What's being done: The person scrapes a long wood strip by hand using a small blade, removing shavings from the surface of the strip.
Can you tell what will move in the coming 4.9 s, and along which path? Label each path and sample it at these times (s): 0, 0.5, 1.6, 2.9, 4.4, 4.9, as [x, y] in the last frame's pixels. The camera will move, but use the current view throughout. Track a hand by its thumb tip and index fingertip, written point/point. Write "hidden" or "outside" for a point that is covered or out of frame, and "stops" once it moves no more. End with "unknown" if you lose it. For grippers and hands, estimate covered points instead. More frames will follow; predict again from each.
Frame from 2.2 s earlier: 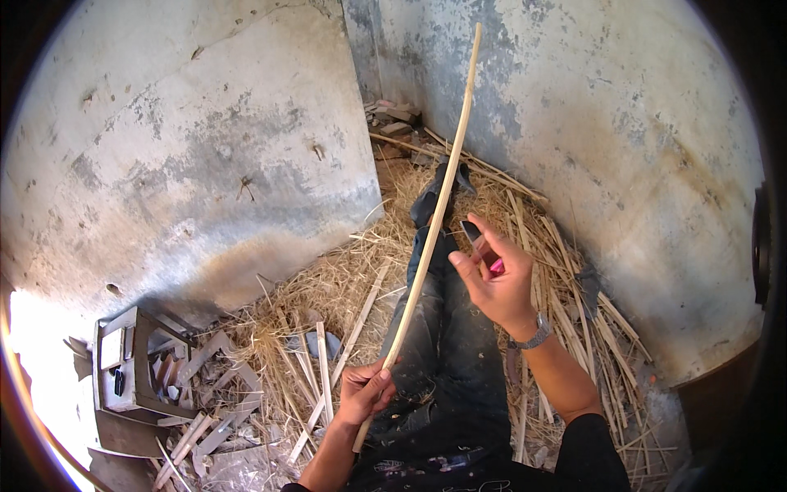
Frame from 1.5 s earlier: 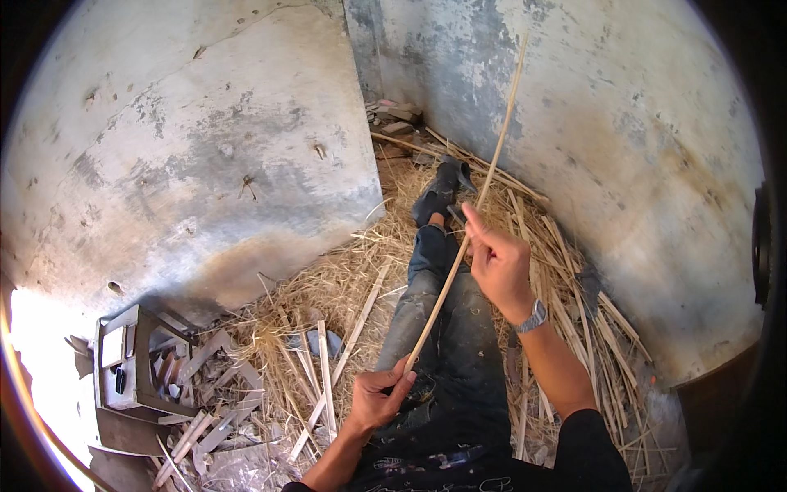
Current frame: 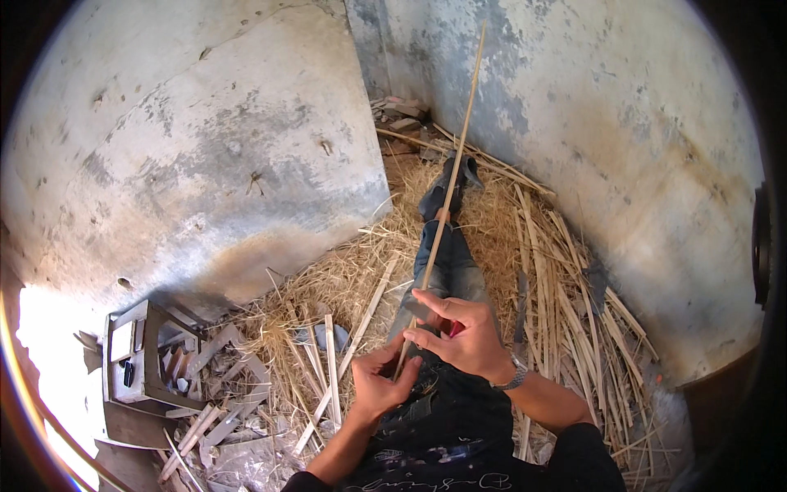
long thin wood strip: [444, 215] [446, 213] [440, 229] [432, 221] [448, 242] [432, 239]
small knife with pink handle: [433, 317] [434, 321] [431, 288] [409, 290] hidden hidden
left hand: [416, 361]/[404, 331] [415, 360]/[403, 329] [408, 358]/[407, 331] [406, 350]/[403, 325] stops
right hand: [418, 329]/[417, 289] [424, 330]/[424, 281] [443, 296]/[423, 265] [427, 312]/[402, 287] [485, 267]/[481, 240] [433, 324]/[407, 298]

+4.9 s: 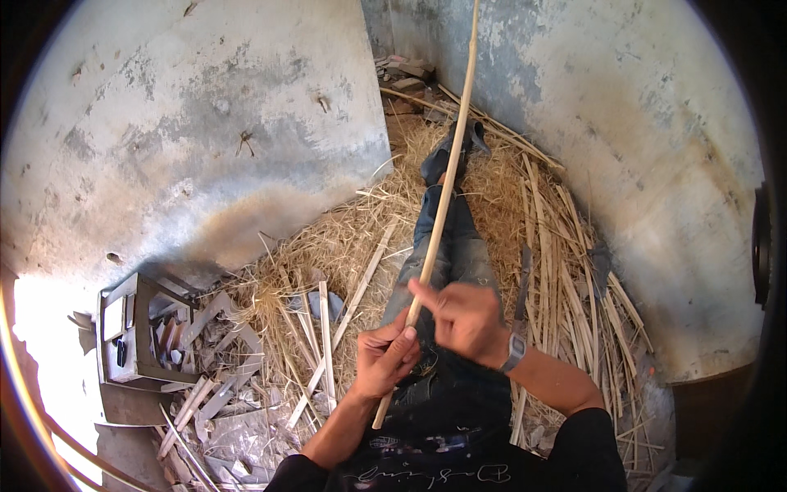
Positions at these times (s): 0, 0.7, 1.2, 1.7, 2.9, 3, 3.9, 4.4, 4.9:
long thin wood strip: [443, 209] [425, 203] [439, 182] [443, 183] [461, 212] [467, 214] [467, 197] [473, 187] [465, 185]
small knife with pink handle: hidden [420, 307] [430, 298] [435, 314] [447, 269] [448, 266] [427, 292] [445, 306] [441, 306]
left hand: [410, 331]/[417, 303] [383, 326]/[412, 309] [410, 331]/[416, 305] [414, 332]/[416, 307] [405, 330]/[423, 304] [409, 332]/[426, 306] [411, 320]/[433, 301] [412, 321]/[434, 299] [417, 327]/[432, 299]
right hand: [440, 306]/[413, 279] [419, 312]/[404, 288] [421, 312]/[416, 275] [426, 317]/[412, 285] [444, 311]/[426, 289] [463, 278]/[454, 252] [450, 303]/[433, 283] [440, 312]/[430, 288] [437, 317]/[433, 284]

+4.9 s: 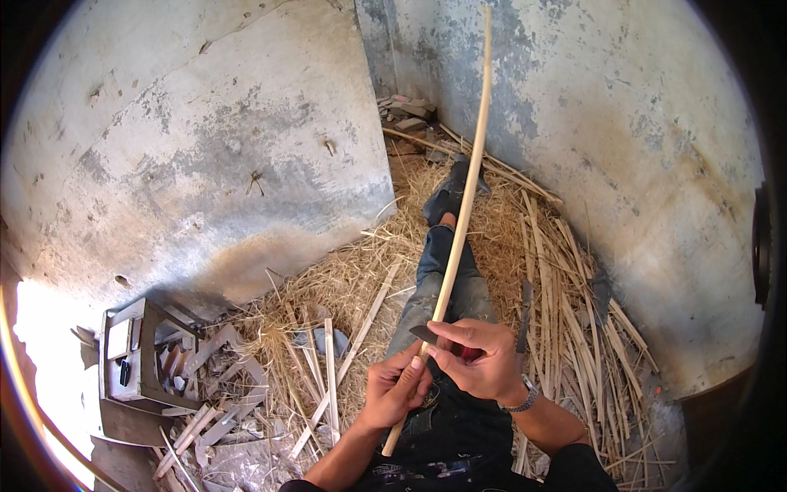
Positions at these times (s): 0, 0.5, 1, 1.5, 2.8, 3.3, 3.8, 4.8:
long thin wood strip: [461, 230] [436, 219] [483, 230] [469, 231] [508, 252] [491, 250] [469, 236] [437, 231]
small knife with pink handle: [439, 341] [560, 271] [466, 261] hidden [471, 303] [477, 268] [453, 301] [406, 360]
left hand: [417, 360]/[431, 335] [388, 358]/[400, 333] [427, 380]/[422, 352] [425, 371]/[418, 345] [392, 359]/[394, 327] [412, 390]/[424, 376] [404, 378]/[417, 363] [399, 365]/[415, 348]
right hand: [435, 351]/[432, 321] [545, 268]/[560, 241] [488, 278]/[481, 253] [457, 330]/[434, 313] [457, 313]/[462, 281] [497, 280]/[487, 258] [445, 347]/[422, 338] [429, 358]/[411, 350]

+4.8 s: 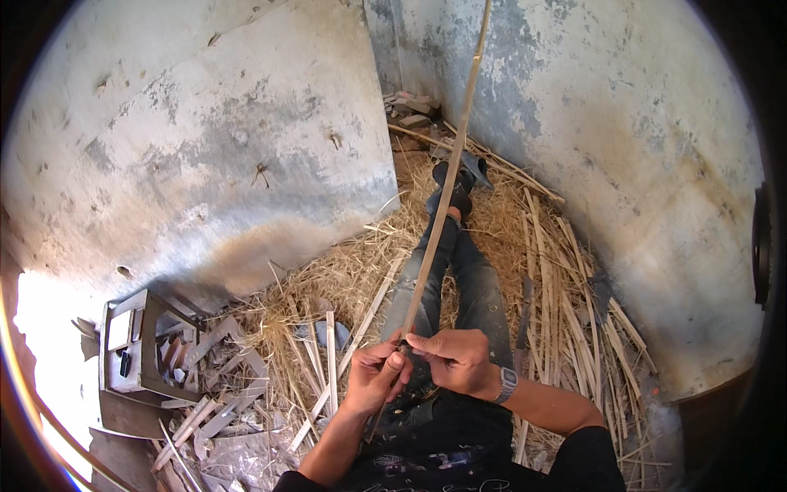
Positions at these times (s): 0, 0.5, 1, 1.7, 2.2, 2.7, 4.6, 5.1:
long thin wood strip: [439, 221] [454, 221] [444, 225] [471, 229] [469, 249] [452, 264] [454, 228] [477, 222]
small knife with pink handle: [407, 348] hidden hidden [490, 266] [471, 313] [464, 262] [394, 364] [507, 240]
left hand: [400, 353]/[415, 337] [397, 351]/[423, 331] [393, 348]/[416, 327] [410, 379]/[414, 349] [400, 384]/[408, 358] [398, 392]/[399, 370] [390, 373]/[396, 360] [378, 393]/[389, 380]
right hand: [430, 347]/[412, 338] [447, 306]/[437, 284] [431, 343]/[409, 326] [466, 271]/[481, 230] [448, 309]/[457, 275] [477, 277]/[468, 248] [421, 364]/[397, 350] [500, 237]/[502, 213]

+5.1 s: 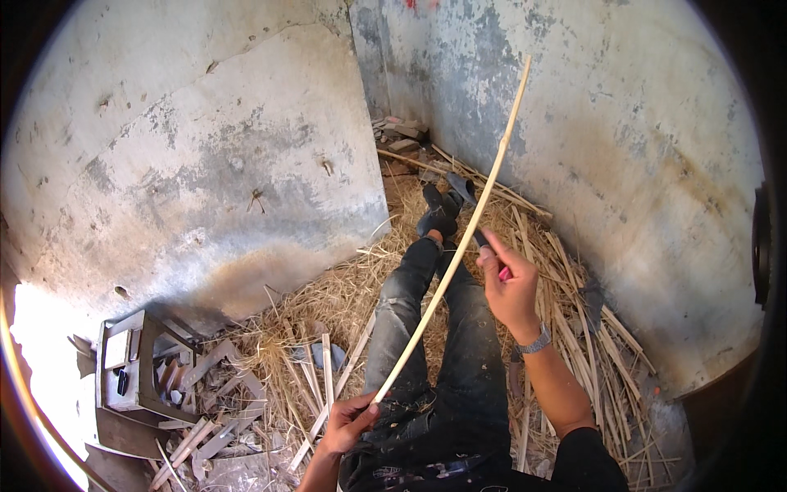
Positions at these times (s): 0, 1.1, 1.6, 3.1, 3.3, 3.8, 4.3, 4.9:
long thin wood strip: [465, 241] [448, 234] [449, 224] [433, 245] [432, 248] [466, 268] [468, 292] [418, 327]
small knife with pink handle: [492, 256] [407, 343] [465, 303] [403, 380] [410, 370] [531, 203] [524, 213] [431, 330]
left hand: [376, 407]/[386, 394] [387, 388]/[387, 366] [392, 385]/[395, 363] [388, 383]/[406, 371] [387, 387]/[402, 373] [367, 421]/[371, 430] [364, 424]/[369, 418] [399, 383]/[418, 366]
right hand: [485, 253]/[486, 231] [434, 349]/[409, 331] [466, 294]/[460, 280] [407, 393]/[424, 381] [411, 379]/[431, 369] [530, 207]/[525, 219] [502, 226]/[490, 227] [415, 342]/[416, 334]

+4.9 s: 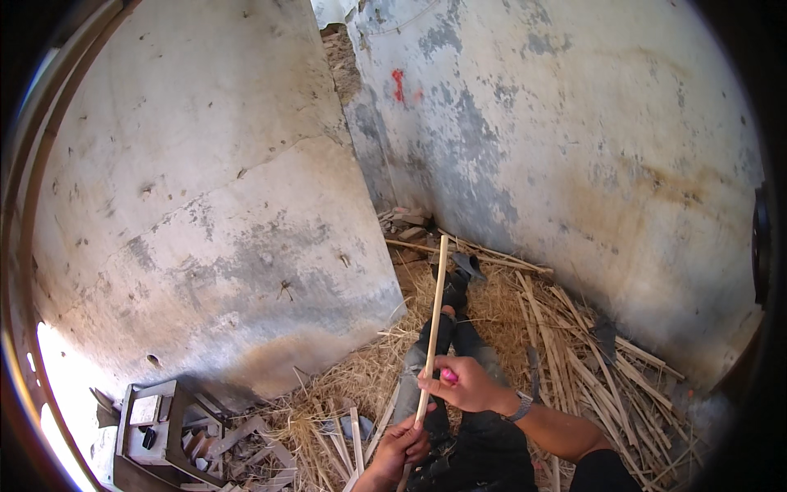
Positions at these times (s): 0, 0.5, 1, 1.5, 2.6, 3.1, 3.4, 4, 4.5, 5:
long thin wood strip: [428, 375] [430, 387] [438, 385] [444, 382] [457, 382] [452, 397] [468, 394] [415, 402] [421, 413] [426, 423]
small knife with pink handle: [437, 374] [445, 369] [439, 380] [441, 377] [438, 386] [455, 359] [475, 340] [409, 420] [418, 432] hidden
left hand: [417, 423]/[433, 410] [430, 435]/[430, 425] [433, 433]/[425, 422] [433, 435]/[423, 416] [446, 437]/[442, 427] [441, 445]/[439, 422] [447, 464]/[454, 439] [408, 427]/[416, 429] [413, 435]/[418, 436] [421, 447]/[421, 448]
right hand: [424, 383]/[426, 380] [432, 379]/[442, 378] [437, 395]/[448, 387] [441, 395]/[456, 392] [440, 407]/[448, 401] [447, 376]/[449, 369] [471, 347]/[466, 346] [419, 423]/[407, 400] [429, 438]/[410, 421] [450, 380]/[439, 366]

